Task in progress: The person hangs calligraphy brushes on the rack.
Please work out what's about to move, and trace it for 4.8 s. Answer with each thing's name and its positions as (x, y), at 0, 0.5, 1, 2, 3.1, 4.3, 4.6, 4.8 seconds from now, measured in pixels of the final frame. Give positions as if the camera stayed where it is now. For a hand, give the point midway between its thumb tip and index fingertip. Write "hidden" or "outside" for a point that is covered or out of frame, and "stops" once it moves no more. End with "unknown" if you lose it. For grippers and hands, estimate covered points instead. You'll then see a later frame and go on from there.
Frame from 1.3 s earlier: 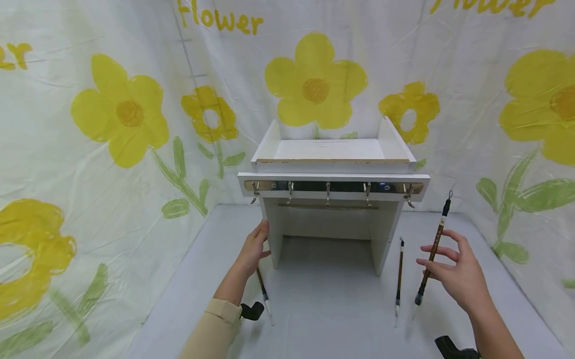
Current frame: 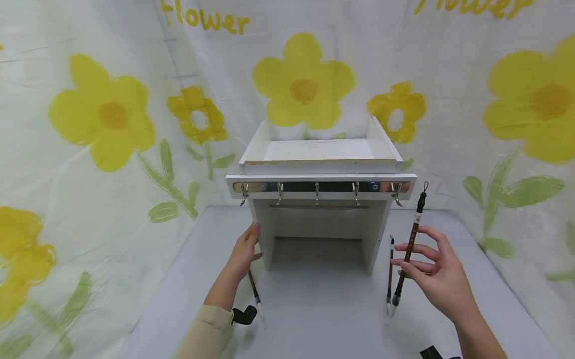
thick brown calligraphy brush: (409, 251) (391, 254) (377, 261) (362, 267) (357, 260) (351, 242) stops
right hand: (404, 246) (385, 250) (372, 256) (356, 261) (351, 254) (361, 246) (378, 243) (387, 241)

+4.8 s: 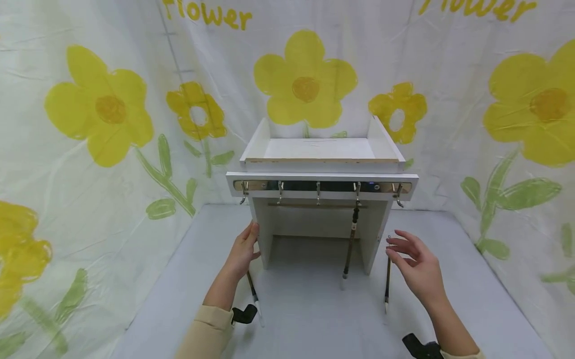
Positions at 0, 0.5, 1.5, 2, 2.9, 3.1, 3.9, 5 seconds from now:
slim brown calligraphy brush: (388, 276) (388, 276) (388, 276) (388, 276) (388, 276) (387, 275) (394, 275) (398, 257)
right hand: (387, 241) (397, 239) (392, 245) (392, 255) (385, 262) (386, 263) (390, 263) (394, 245)

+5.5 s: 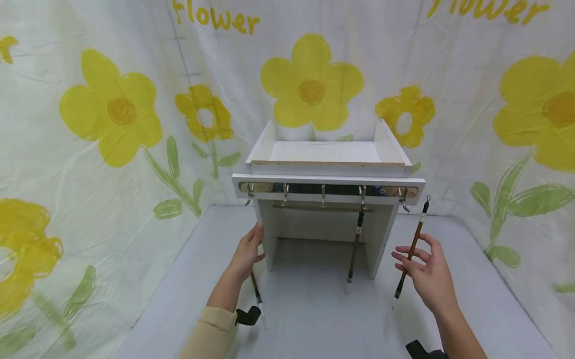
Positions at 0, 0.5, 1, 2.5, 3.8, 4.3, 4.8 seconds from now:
slim brown calligraphy brush: (411, 254) (414, 249) (400, 250) (332, 265) (331, 268) (329, 259) (328, 253)
right hand: (407, 244) (407, 242) (391, 245) (325, 263) (322, 262) (320, 255) (316, 255)

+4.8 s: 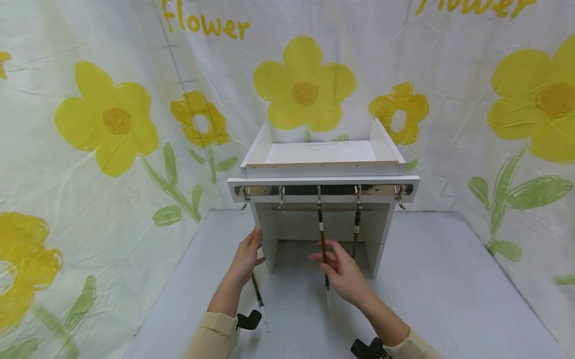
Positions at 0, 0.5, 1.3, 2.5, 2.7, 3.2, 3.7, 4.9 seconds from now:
slim brown calligraphy brush: (324, 253) (318, 242) stops
right hand: (315, 255) (320, 255) (332, 255) (374, 240) (382, 238) (397, 231) (398, 224) unknown

